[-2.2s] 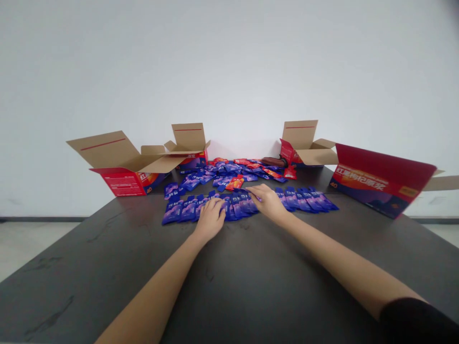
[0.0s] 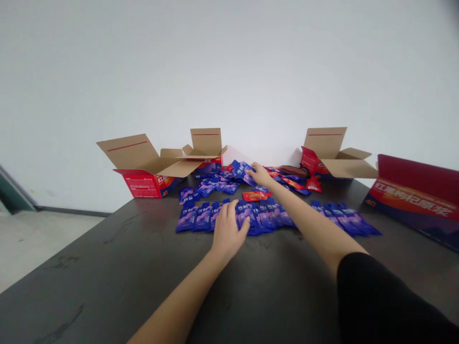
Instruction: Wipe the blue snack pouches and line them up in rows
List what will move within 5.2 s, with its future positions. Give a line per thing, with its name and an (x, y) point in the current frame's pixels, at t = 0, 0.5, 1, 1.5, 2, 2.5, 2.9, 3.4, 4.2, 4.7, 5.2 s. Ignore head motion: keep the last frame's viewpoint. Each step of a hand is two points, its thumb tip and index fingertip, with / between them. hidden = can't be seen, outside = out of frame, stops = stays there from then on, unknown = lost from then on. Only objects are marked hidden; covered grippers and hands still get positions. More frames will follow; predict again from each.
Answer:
blue snack pouch: (243, 173) (262, 213) (256, 212) (258, 216) (258, 211) stops
red snack pouch: hidden hidden hidden hidden hidden hidden hidden hidden (377, 271) (362, 256) outside
blue snack pouch: hidden hidden hidden hidden hidden hidden hidden (281, 168) (400, 315) (373, 288) (377, 274)
blue snack pouch: hidden hidden hidden hidden hidden hidden hidden hidden outside (458, 318) (450, 296)
left hand: (247, 217)/(239, 201) (254, 204)/(247, 216) (246, 208)/(250, 216) (253, 221)/(254, 215) (269, 235)/(272, 224) (266, 235)/(272, 223) (267, 234)/(272, 222) (266, 235)/(272, 224) outside outside/(435, 343) (372, 305)/(375, 307)
right hand: (247, 172)/(247, 170) (272, 230)/(261, 204) (279, 212)/(265, 204) (271, 224)/(255, 213) (281, 189)/(277, 176) unknown

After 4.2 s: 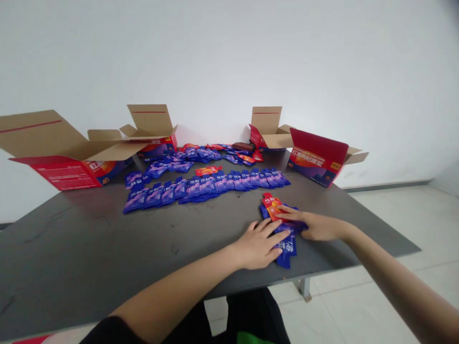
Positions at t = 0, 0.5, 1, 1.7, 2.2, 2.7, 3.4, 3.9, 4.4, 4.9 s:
red snack pouch: (273, 206) (269, 200) (318, 193) (320, 209) stops
blue snack pouch: (278, 226) (271, 217) (272, 208) (273, 193) (231, 177) (225, 181) (213, 185) (217, 182) hidden hidden
blue snack pouch: (287, 248) (287, 248) (283, 244) (283, 244) (283, 244) (283, 244) (283, 244) (283, 244) (281, 244) (285, 236)
blue snack pouch: (296, 226) (296, 216) (295, 207) stops
left hand: (282, 252)/(290, 233) (285, 249)/(289, 233) (267, 226)/(270, 227) (268, 211)/(267, 196) (229, 178)/(222, 178) unknown
right hand: (302, 230)/(276, 214) (272, 207)/(274, 202) (320, 206)/(316, 193) (271, 185)/(268, 189) (241, 193)/(236, 171) (237, 181)/(225, 174) (221, 189)/(211, 186) (239, 188)/(230, 184) (279, 270)/(275, 231) (291, 221)/(283, 226)

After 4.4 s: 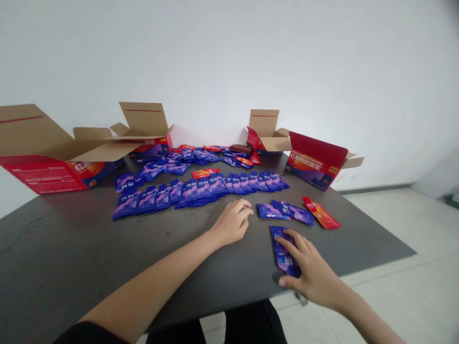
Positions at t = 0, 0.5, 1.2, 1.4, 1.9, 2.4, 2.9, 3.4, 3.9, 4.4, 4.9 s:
blue snack pouch: (285, 250) (293, 244) (243, 194) (244, 186) (237, 174) (230, 184) (234, 182) (234, 182) hidden hidden hidden
blue snack pouch: (296, 212) (296, 212) (296, 212) (296, 212) (296, 212) (296, 212) (296, 212) (288, 212) (275, 194) (247, 171) (240, 183)
left hand: (245, 219)/(253, 217) (271, 228)/(284, 243) (248, 196)/(247, 194) (247, 184)/(249, 188) (222, 193)/(227, 186) (222, 196)/(225, 190) (230, 195)/(234, 184) (248, 209)/(254, 205) (262, 200)/(259, 208) (231, 197)/(232, 182) (232, 199)/(233, 186)
right hand: (284, 279)/(278, 237) (298, 228)/(288, 233) (250, 215)/(238, 202) (255, 201)/(242, 193) (248, 181)/(234, 175) (237, 192)/(225, 186) (251, 185)/(242, 177) (299, 220)/(287, 212) (280, 202)/(275, 195) (257, 177)/(249, 169) (248, 190)/(236, 181)

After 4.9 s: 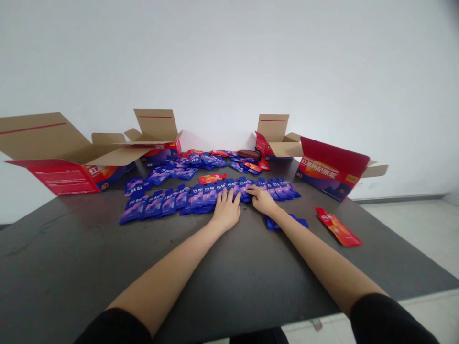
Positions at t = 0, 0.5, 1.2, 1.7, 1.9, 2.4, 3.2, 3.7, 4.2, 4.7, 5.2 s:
blue snack pouch: (278, 224) (280, 224) (272, 211) (282, 200) (279, 174) (262, 187) hidden hidden hidden hidden hidden
blue snack pouch: hidden hidden hidden hidden hidden hidden (247, 167) (265, 202) (285, 168) (267, 186) (266, 187)
left hand: (239, 207)/(240, 194) (256, 219)/(264, 209) (270, 223)/(277, 217) (272, 203)/(269, 201) (259, 193)/(257, 183) (259, 200)/(258, 188) (268, 236)/(264, 232) (260, 198)/(256, 200) (260, 192)/(259, 184) (266, 209)/(271, 208) (257, 257)/(269, 247)
right hand: (256, 198)/(244, 188) (293, 232)/(282, 218) (282, 213)/(274, 212) (288, 203)/(276, 198) (284, 180)/(273, 175) (268, 196)/(255, 189) (250, 174)/(251, 170) (269, 199)/(262, 196) (296, 173)/(294, 171) (275, 187)/(266, 183) (271, 184)/(264, 181)

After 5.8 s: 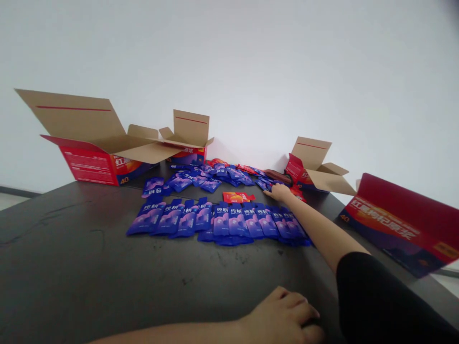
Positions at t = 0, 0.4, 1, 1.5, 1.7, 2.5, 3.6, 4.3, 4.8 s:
red snack pouch: hidden hidden hidden (325, 310) (334, 318) (316, 315) outside stops
blue snack pouch: hidden hidden (293, 160) outside outside outside outside outside outside
blue snack pouch: hidden hidden (304, 164) outside outside outside outside outside outside
left hand: outside/(321, 336) outside/(317, 337) (309, 335)/(315, 331) outside outside outside outside outside/(350, 342) outside
right hand: (268, 193)/(272, 190) (268, 189)/(270, 184) (312, 168)/(308, 162) outside outside/(355, 341) (349, 341)/(310, 297) outside/(371, 341) outside outside

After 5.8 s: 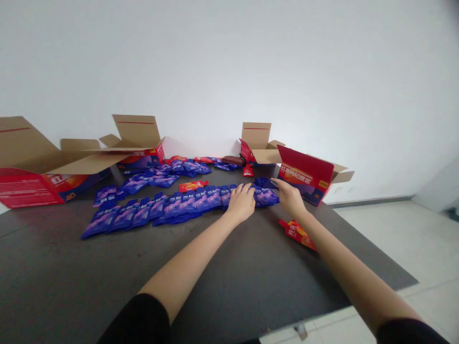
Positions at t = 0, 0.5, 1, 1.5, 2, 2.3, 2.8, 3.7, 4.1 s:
blue snack pouch: (263, 183) (254, 194) hidden hidden hidden hidden hidden hidden hidden
blue snack pouch: (268, 183) (258, 196) hidden hidden hidden hidden hidden hidden hidden
blue snack pouch: hidden hidden hidden hidden hidden (181, 168) (204, 153) (256, 255) (261, 214)
blue snack pouch: hidden hidden hidden hidden hidden hidden (193, 153) (215, 280) (210, 278)
blue snack pouch: hidden hidden hidden hidden hidden hidden (205, 163) (224, 257) (224, 256)
red snack pouch: hidden hidden hidden hidden hidden hidden (217, 146) (299, 240) hidden
left hand: (255, 199)/(258, 191) (252, 206)/(252, 199) (237, 242)/(238, 242) (172, 267)/(171, 270) (178, 260)/(166, 266) (177, 267)/(171, 267) (155, 265)/(157, 271) (223, 294)/(227, 252) (244, 213)/(242, 220)
right hand: (281, 190)/(271, 180) (259, 199)/(250, 192) (258, 190)/(254, 183) (176, 179)/(177, 164) (182, 175)/(183, 170) (184, 168)/(185, 163) (208, 160)/(200, 147) (268, 262)/(243, 254) (270, 215)/(264, 204)

